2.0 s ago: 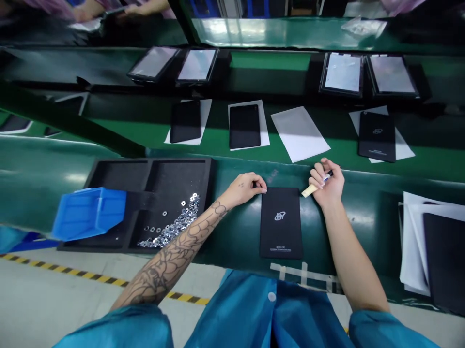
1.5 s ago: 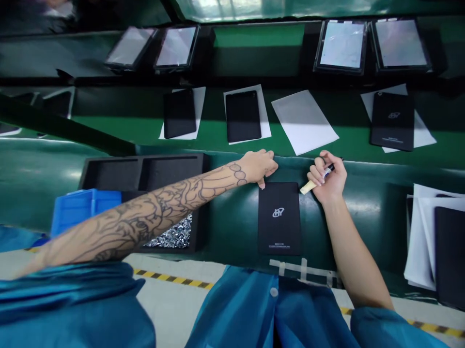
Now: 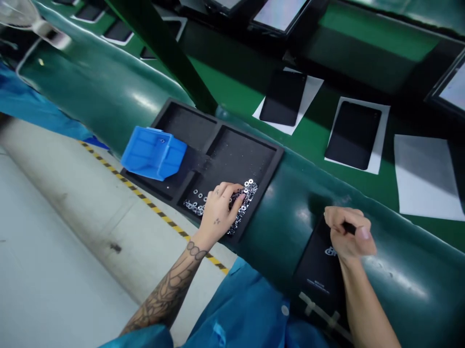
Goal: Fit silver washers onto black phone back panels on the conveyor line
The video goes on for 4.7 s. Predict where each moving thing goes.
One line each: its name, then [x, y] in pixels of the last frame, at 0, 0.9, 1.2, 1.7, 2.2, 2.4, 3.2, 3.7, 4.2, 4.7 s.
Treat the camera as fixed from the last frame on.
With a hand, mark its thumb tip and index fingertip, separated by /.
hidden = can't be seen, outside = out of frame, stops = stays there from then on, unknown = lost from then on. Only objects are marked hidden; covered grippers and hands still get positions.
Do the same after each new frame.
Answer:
black pen-like pressing tool with cream tip: [347, 227] [349, 230] [350, 229] [346, 232] [388, 326] [379, 310] [422, 179] outside [343, 263] [421, 240]
black back panel with logo: [324, 263] [324, 263] [324, 263] [324, 263] [324, 263] [338, 257] outside stops
black back panel with logo: [353, 134] [353, 134] [353, 134] [353, 134] [353, 134] [353, 134] [353, 134] outside [332, 240] [329, 244]
small silver washer: [332, 218] [332, 218] [332, 218] [332, 218] [332, 218] [348, 216] hidden hidden outside outside
small silver washer: hidden [241, 189] [286, 230] [299, 243] [314, 283] [319, 272] [303, 251] [305, 255] [310, 221] [325, 206]
left hand: [242, 194]/[243, 191] [243, 191]/[238, 188] [289, 230]/[279, 233] [304, 246]/[293, 244] [315, 285]/[311, 286] [318, 271]/[313, 269] [301, 253]/[303, 253] [305, 256]/[301, 257] [311, 224]/[305, 221] [326, 205]/[322, 204]
right hand: [363, 226]/[349, 237] [366, 232]/[346, 237] [364, 234]/[343, 237] [360, 234]/[340, 236] [371, 288]/[361, 270] [374, 279]/[366, 258] [414, 177]/[419, 176] outside [325, 263]/[318, 255] [430, 225]/[428, 222]

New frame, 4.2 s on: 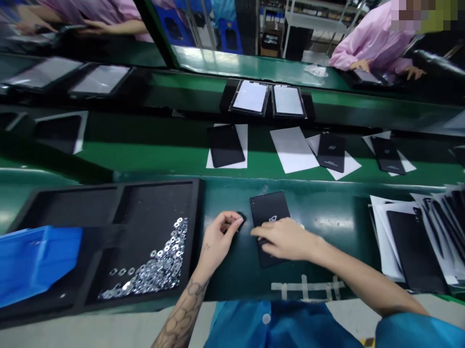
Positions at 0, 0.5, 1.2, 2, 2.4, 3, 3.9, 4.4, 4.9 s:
black pen-like pressing tool with cream tip: [278, 232] [309, 186] [308, 185] [306, 185] [281, 193] [251, 190] [250, 193] stops
small silver washer: [242, 218] [252, 201] [251, 201] [250, 201] [255, 199] hidden hidden hidden hidden
left hand: [242, 219]/[240, 221] [253, 200]/[251, 201] [256, 199]/[250, 201] [250, 201]/[248, 191] [257, 200]/[251, 194] [163, 253]/[167, 246] [178, 223]/[183, 219] [184, 219]/[186, 223] [173, 223]/[177, 223]
right hand: [266, 241]/[260, 240] [305, 175]/[306, 174] [302, 176]/[305, 175] [300, 175]/[303, 175] [293, 168]/[284, 194] [252, 172]/[257, 197] [247, 186]/[258, 201] stops

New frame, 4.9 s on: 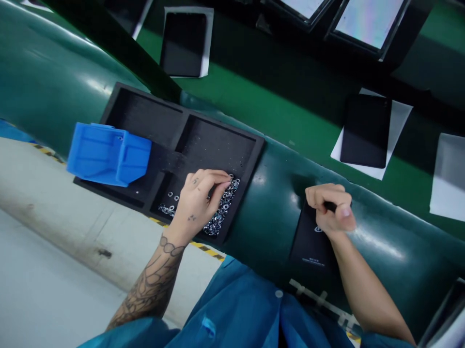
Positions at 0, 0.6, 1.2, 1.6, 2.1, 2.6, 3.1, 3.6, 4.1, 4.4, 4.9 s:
black pen-like pressing tool with cream tip: [329, 206] [330, 208] [331, 208] [317, 213] [331, 207] [371, 271] [365, 281] outside [425, 170] [383, 153] outside
black back panel with logo: [315, 237] [315, 237] [315, 237] [315, 237] [315, 237] [315, 237] [341, 239] outside outside stops
black back panel with logo: [365, 130] [365, 130] [365, 130] [365, 130] [365, 130] [365, 130] [365, 130] [365, 130] [365, 130] [376, 150] [455, 168]
small silver washer: hidden hidden hidden hidden hidden [311, 194] [324, 186] hidden hidden hidden hidden
small silver washer: [231, 180] [300, 235] [310, 236] [309, 236] [309, 237] [307, 269] [313, 253] [291, 230] [294, 233] [297, 234] [294, 230]
left hand: [227, 182]/[230, 183] [295, 238]/[301, 236] [303, 240]/[309, 240] [304, 240]/[310, 240] [304, 242]/[310, 242] [303, 273]/[309, 277] [309, 255]/[307, 249] [286, 238]/[287, 231] [289, 236]/[294, 233] [292, 238]/[296, 236] [289, 234]/[294, 233]
right hand: [346, 210]/[330, 215] [345, 211]/[330, 217] [346, 211]/[330, 217] [331, 218]/[323, 217] [354, 208]/[332, 213] [357, 260]/[356, 253] [361, 261]/[350, 246] outside [417, 169]/[418, 165] [379, 154]/[377, 154] outside/[448, 164]

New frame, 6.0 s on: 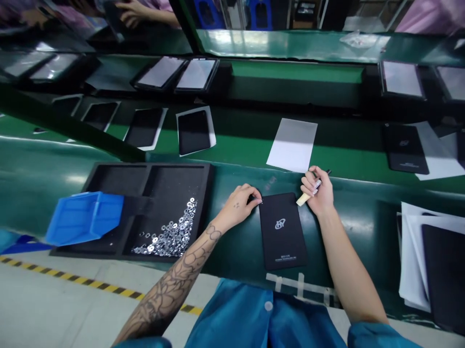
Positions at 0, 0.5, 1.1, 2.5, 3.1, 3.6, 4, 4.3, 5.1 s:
black pen-like pressing tool with cream tip: [313, 188] [313, 189] [310, 191] [301, 199] [250, 194] [247, 196] [249, 196] [250, 197] [327, 252]
small silver washer: hidden hidden hidden hidden hidden hidden [190, 201] [174, 204] [269, 256]
left hand: [260, 200]/[260, 202] [261, 200]/[259, 195] [266, 203]/[266, 190] [251, 197]/[244, 193] [164, 231]/[155, 223] [184, 211]/[185, 201] [186, 204]/[189, 205] [171, 205]/[171, 204] [263, 262]/[271, 261]
right hand: [316, 168]/[316, 173] [313, 168]/[309, 175] [311, 169]/[310, 175] [320, 180]/[312, 204] [242, 187]/[261, 201] [241, 192]/[258, 202] [244, 193]/[260, 204] [246, 192]/[259, 206] [307, 237]/[311, 227]

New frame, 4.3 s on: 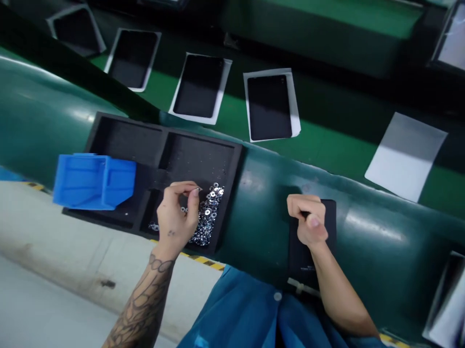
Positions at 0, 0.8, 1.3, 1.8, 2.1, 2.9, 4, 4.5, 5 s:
black pen-like pressing tool with cream tip: [305, 215] [368, 283] [363, 267] [351, 178] [344, 134] [459, 197] [374, 206] stops
black back panel with logo: [310, 244] [310, 244] [325, 232] outside stops
black back panel with logo: [269, 107] [269, 107] [269, 107] [269, 107] [269, 107] [378, 181] [303, 231] stops
small silver washer: [297, 202] [297, 202] [304, 184] hidden hidden hidden hidden outside outside
small silver washer: [198, 189] [300, 273] [295, 252] [268, 248] [266, 247] [265, 240] [293, 210] [297, 207] [299, 207]
left hand: [196, 191]/[195, 188] [292, 273]/[301, 274] [282, 242]/[292, 241] [261, 241]/[270, 238] [263, 239]/[271, 237] [265, 236]/[273, 231] [287, 201]/[284, 202] [288, 197]/[285, 198] [290, 198]/[283, 197]
right hand: [311, 216]/[308, 223] [347, 261]/[348, 245] [355, 242]/[343, 227] unknown

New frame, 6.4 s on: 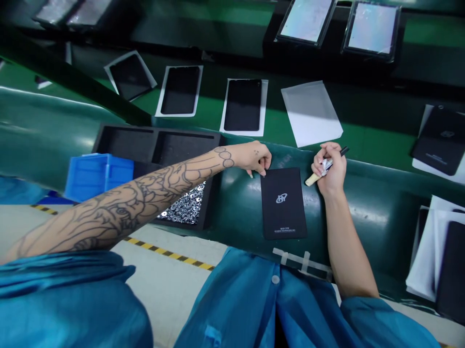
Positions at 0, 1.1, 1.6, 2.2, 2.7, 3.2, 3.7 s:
black pen-like pressing tool with cream tip: [325, 166] [265, 165] [258, 167] [256, 166] stops
small silver washer: [264, 174] [248, 178] hidden hidden hidden hidden hidden
small silver washer: hidden hidden hidden hidden [194, 163] [210, 164] [214, 165]
left hand: [264, 175]/[266, 173] [225, 177]/[222, 181] [181, 183]/[185, 178] [200, 171]/[202, 171] [193, 164]/[195, 166] [206, 163]/[207, 167] [214, 164]/[214, 166]
right hand: [328, 144]/[326, 149] [271, 137]/[277, 170] [252, 153]/[266, 176] [249, 160]/[265, 178] [251, 164]/[265, 179] [249, 156]/[265, 177] [248, 161]/[262, 180]

